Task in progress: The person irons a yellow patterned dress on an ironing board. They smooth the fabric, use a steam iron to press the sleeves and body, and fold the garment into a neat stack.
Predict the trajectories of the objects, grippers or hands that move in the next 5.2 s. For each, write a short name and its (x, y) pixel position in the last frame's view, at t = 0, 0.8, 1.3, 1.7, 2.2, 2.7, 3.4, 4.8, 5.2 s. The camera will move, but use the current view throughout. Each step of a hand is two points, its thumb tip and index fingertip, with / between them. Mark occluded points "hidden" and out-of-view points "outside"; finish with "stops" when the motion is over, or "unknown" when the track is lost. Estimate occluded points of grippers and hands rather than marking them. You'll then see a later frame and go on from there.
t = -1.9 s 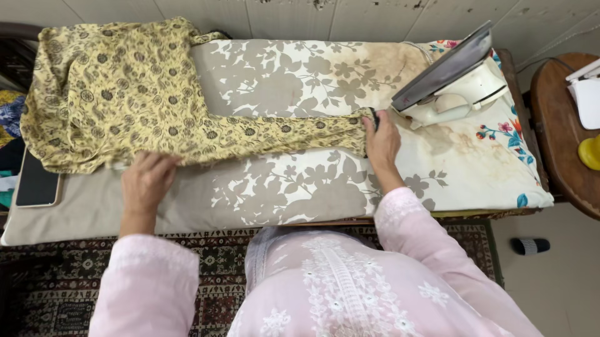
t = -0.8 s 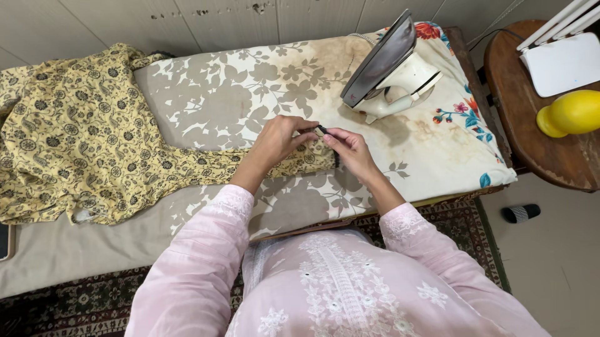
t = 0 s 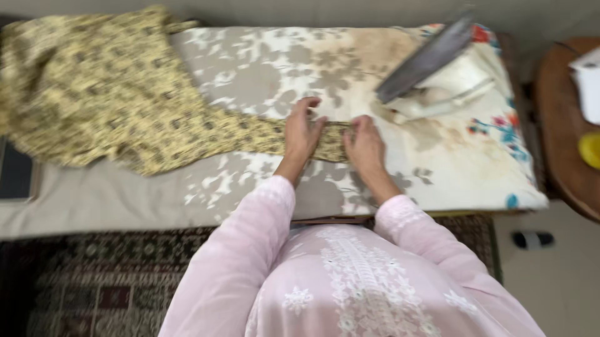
yellow patterned dress: (117, 94) (103, 102) (114, 114) (113, 110) (111, 115) (105, 125) (105, 131) (102, 127) (106, 125)
white steam iron: (438, 77) (438, 77) (438, 77) (438, 77) (366, 163) (330, 155) (246, 158) (314, 169) (331, 156)
left hand: (324, 119)/(313, 104) (104, 133)/(125, 151) (127, 182)/(124, 188) (128, 177)/(126, 189) (129, 162)/(127, 183) (86, 183)/(108, 198) (84, 187)/(106, 197) (115, 200)/(124, 199) (114, 200)/(119, 196)
right hand: (347, 132)/(355, 124) (336, 147)/(344, 132) (331, 154)/(345, 129) (414, 107)/(442, 99) (361, 156)/(379, 128) (328, 153)/(347, 130) (244, 154)/(263, 131) (310, 165)/(331, 138) (337, 158)/(339, 135)

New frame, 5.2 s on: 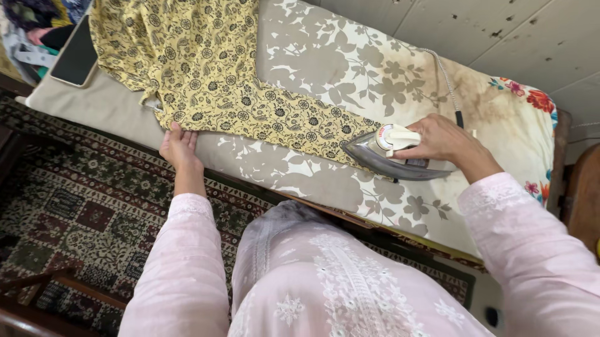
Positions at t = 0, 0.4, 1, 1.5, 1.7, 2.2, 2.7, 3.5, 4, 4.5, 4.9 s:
yellow patterned dress: (187, 51) (198, 58) (198, 65) (194, 58) (191, 50) (175, 32) (204, 41) (237, 23) (248, 32) (232, 22) (226, 39)
white steam iron: (398, 153) (360, 152) (271, 147) (281, 132) (343, 113) (428, 71) (428, 71) (434, 47) (382, 126) (321, 44) (348, 98)
left hand: (175, 122)/(178, 120) (183, 124)/(187, 126) (185, 129)/(190, 126) (184, 128)/(187, 126) (183, 127)/(185, 126) (134, 88)/(148, 82) outside (342, 116)/(347, 86) (287, 84)/(283, 80) (257, 83)/(256, 73) (262, 87)/(265, 81)
right hand: (399, 157)/(404, 138) (357, 155)/(368, 136) (258, 147)/(280, 131) (265, 127)/(292, 117) (327, 98)/(351, 90) (327, 163)/(329, 134) (367, 158)/(366, 161) (431, 40)/(458, 8) (370, 119)/(383, 102) (302, 30)/(320, 26) (338, 96)/(349, 86)

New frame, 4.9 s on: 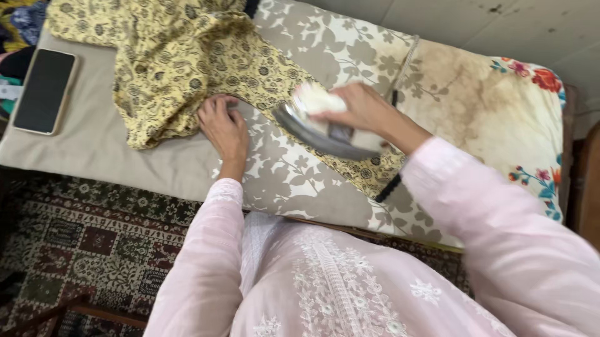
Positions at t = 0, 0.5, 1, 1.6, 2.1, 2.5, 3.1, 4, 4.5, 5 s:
yellow patterned dress: (183, 66) (186, 47) (181, 46) (192, 53) (192, 53) (173, 49) (177, 41) (228, 95) outside outside
white steam iron: (328, 124) (386, 157) (283, 45) (368, 163) (557, 83) outside stops
left hand: (233, 112)/(235, 105) (231, 109)/(233, 101) (234, 111)/(235, 101) (283, 104)/(281, 88) (306, 113)/(293, 99) (150, 58)/(108, 56) (186, 54)/(185, 46) (170, 79)/(136, 31) unknown
right hand: (318, 118)/(330, 100) (379, 158)/(386, 136) (260, 35)/(282, 17) (350, 154)/(364, 133) (555, 82)/(577, 85) (544, 143)/(582, 153) (245, 48)/outside (242, 64)/(243, 62) unknown

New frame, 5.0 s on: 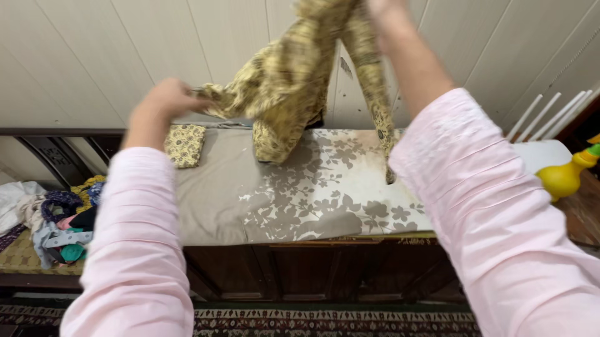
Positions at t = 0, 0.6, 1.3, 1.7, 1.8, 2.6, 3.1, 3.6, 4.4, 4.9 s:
yellow patterned dress: (291, 80) (173, 188) (255, 222) (268, 239) (293, 236) (315, 207) (321, 213) (313, 209) (318, 202) (316, 205)
left hand: (195, 88)/(187, 84) outside (181, 115)/(190, 116) (119, 171)/(132, 156) (96, 166)/(113, 138) (258, 168)/(241, 163) (247, 169)/(239, 175) (276, 203)/(271, 206) (269, 244)/(254, 233) (311, 210)/(301, 196)
right hand: outside (297, 174)/(303, 178) (329, 236)/(324, 214) (409, 227)/(410, 230) (467, 218)/(459, 213) (387, 173)/(388, 166) (388, 140)/(384, 118) (348, 189)/(371, 185) (396, 244)/(407, 230) (324, 202)/(331, 184)

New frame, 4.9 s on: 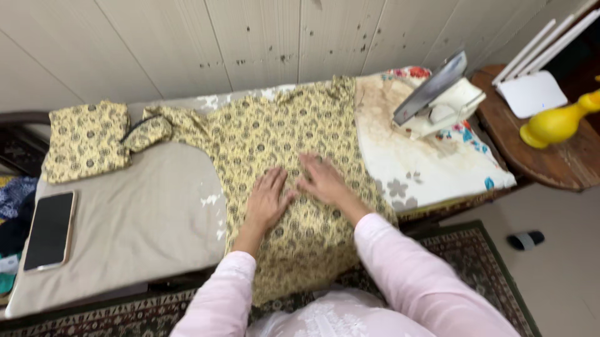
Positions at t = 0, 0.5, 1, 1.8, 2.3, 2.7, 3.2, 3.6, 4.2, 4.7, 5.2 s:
yellow patterned dress: (291, 178) (290, 169) (292, 168) (295, 158) (289, 170) (288, 168) (289, 169) (284, 163) (285, 163) (285, 160) (290, 157)
left hand: (286, 186)/(270, 169) (215, 157)/(202, 133) (216, 115)/(210, 110) (280, 94)/(275, 96) (246, 107)/(252, 102) (239, 118)/(246, 112) (248, 94)/(244, 98) (259, 101)/(256, 99) (261, 100)/(256, 98) (272, 93)/(270, 90) (275, 94)/(274, 92)
right hand: (300, 176)/(305, 150) (342, 100)/(358, 98) (372, 56)/(381, 60) (281, 87)/(283, 90) (296, 116)/(295, 112) (297, 121)/(290, 114) (283, 93)/(296, 99) (276, 96)/(275, 95) (280, 94)/(277, 92) (281, 96)/(279, 91) (280, 95)/(284, 89)

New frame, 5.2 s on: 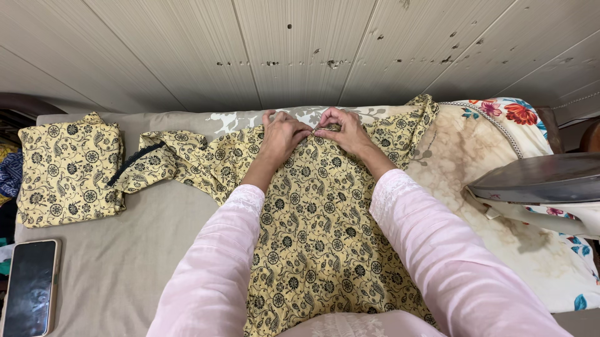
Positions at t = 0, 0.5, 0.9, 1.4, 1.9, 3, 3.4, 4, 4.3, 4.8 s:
yellow patterned dress: (319, 220) (316, 222) (311, 227) (304, 225) (307, 226) (315, 225) (316, 226) (310, 222) (314, 224) (322, 219)
left hand: (309, 134)/(309, 129) (306, 128)/(304, 127) (295, 129)/(285, 123) (284, 138)/(264, 130) (291, 137)/(285, 131) (292, 140)/(292, 133) (291, 140)/(294, 134) (263, 119)/(246, 116) (247, 137)/(231, 134) (282, 160)/(272, 140)
right hand: (316, 135)/(322, 126) (313, 132)/(314, 109) (305, 136)/(307, 130) (302, 139)/(300, 131) (303, 137)/(303, 130) (302, 136)/(302, 131) (301, 137)/(300, 132) (347, 115)/(344, 96) (382, 125)/(384, 120) (466, 158)/(513, 182)

